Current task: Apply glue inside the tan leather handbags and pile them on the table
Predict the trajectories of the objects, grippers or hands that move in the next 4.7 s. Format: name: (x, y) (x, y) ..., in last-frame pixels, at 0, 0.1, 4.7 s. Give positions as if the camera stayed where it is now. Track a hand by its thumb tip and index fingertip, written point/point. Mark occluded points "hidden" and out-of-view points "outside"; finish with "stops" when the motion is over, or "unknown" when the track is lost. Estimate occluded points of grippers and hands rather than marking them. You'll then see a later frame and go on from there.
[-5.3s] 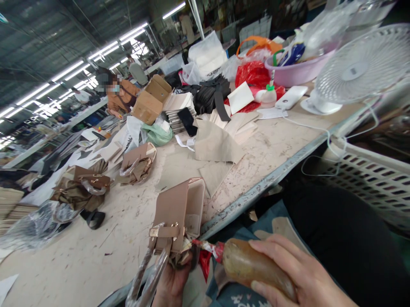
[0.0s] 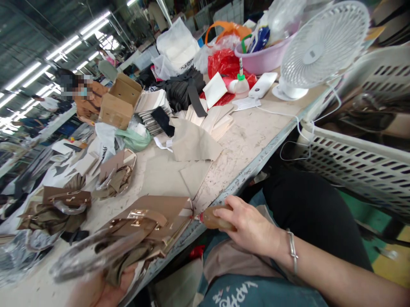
amber glue bottle with red nozzle: (217, 218) (217, 218) (224, 190)
right hand: (228, 226)/(218, 221) (227, 225)/(218, 221) (240, 195)/(224, 190)

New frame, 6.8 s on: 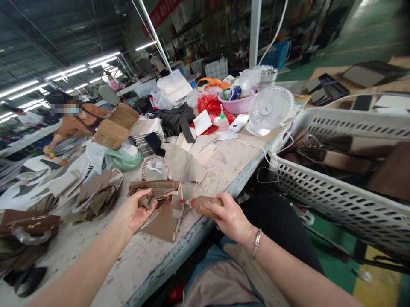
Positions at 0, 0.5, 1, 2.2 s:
amber glue bottle with red nozzle: (208, 206) (208, 196) (208, 195) (211, 192)
right hand: (218, 212)/(205, 204) (220, 203)/(208, 195) (218, 203)/(209, 194) (216, 199)/(211, 188)

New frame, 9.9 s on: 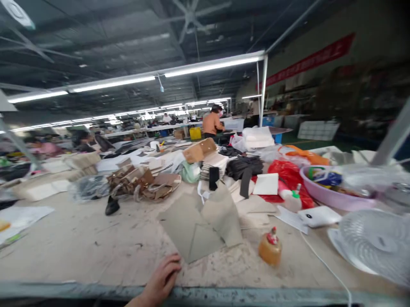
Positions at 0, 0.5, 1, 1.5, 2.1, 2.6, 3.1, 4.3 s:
tan leather handbag: hidden hidden (177, 300) (146, 268) (142, 274) (152, 280) (155, 279) (162, 262)
left hand: (172, 274)/(177, 272) (187, 300)/(191, 274) (157, 290)/(161, 257) (145, 244)/(146, 242) (135, 242)/(139, 240) (156, 232)/(156, 241) (168, 236)/(160, 241) (177, 215)/(177, 220)

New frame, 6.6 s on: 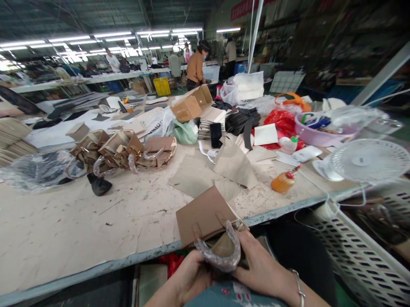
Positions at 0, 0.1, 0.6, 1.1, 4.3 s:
tan leather handbag: (208, 223) (208, 221) (212, 224) (218, 218) hidden
left hand: (218, 258)/(228, 250) (217, 262)/(229, 249) (224, 253)/(229, 250) (229, 235)/(230, 231) unknown
right hand: (235, 267)/(226, 229) (236, 267)/(226, 229) (235, 271)/(232, 225) (242, 234)/(240, 225) (277, 215)/(280, 203)

